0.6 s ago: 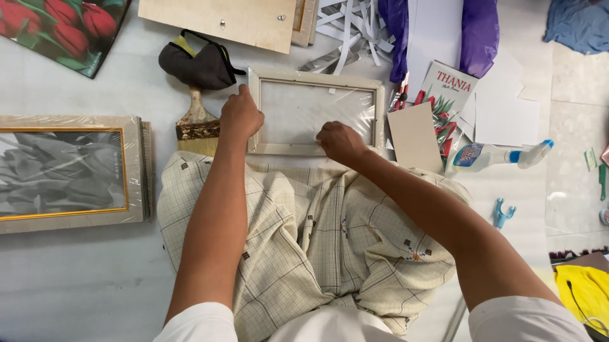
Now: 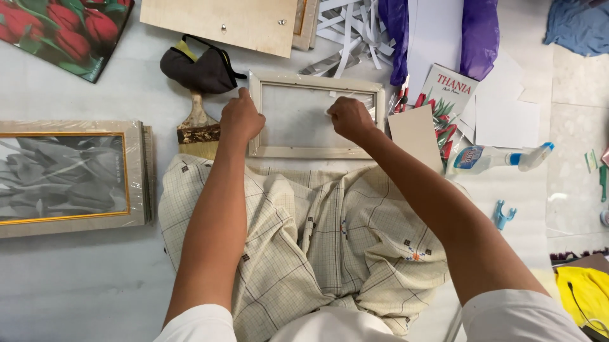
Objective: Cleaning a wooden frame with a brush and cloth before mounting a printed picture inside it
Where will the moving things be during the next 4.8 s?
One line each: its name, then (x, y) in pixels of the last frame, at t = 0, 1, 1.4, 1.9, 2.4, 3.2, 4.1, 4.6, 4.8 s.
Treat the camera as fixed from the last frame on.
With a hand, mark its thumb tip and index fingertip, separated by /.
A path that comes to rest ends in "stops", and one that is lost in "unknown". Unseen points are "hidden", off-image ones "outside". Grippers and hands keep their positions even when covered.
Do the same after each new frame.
small white wiping cloth: (329, 113) (342, 117) (346, 132) (366, 98) (364, 148) (362, 139) hidden hidden hidden
right hand: (334, 117)/(333, 117) (348, 118)/(346, 122) (350, 132)/(350, 134) (367, 101)/(366, 103) (368, 140)/(365, 144) (364, 139)/(363, 139) (319, 141)/(319, 140) (304, 128)/(306, 129) (268, 120)/(269, 118)

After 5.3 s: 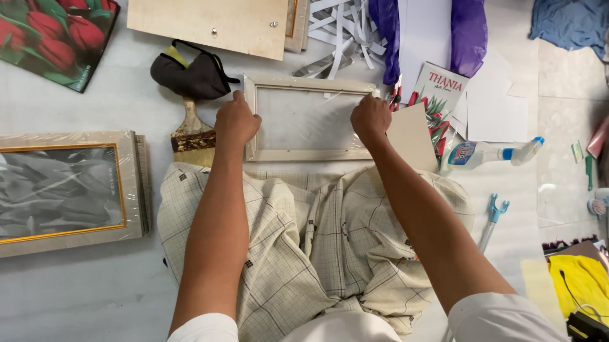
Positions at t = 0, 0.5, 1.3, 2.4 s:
right hand: (360, 109)/(362, 111) (262, 98)/(263, 98) (349, 99)/(349, 101) (320, 109)/(322, 110)

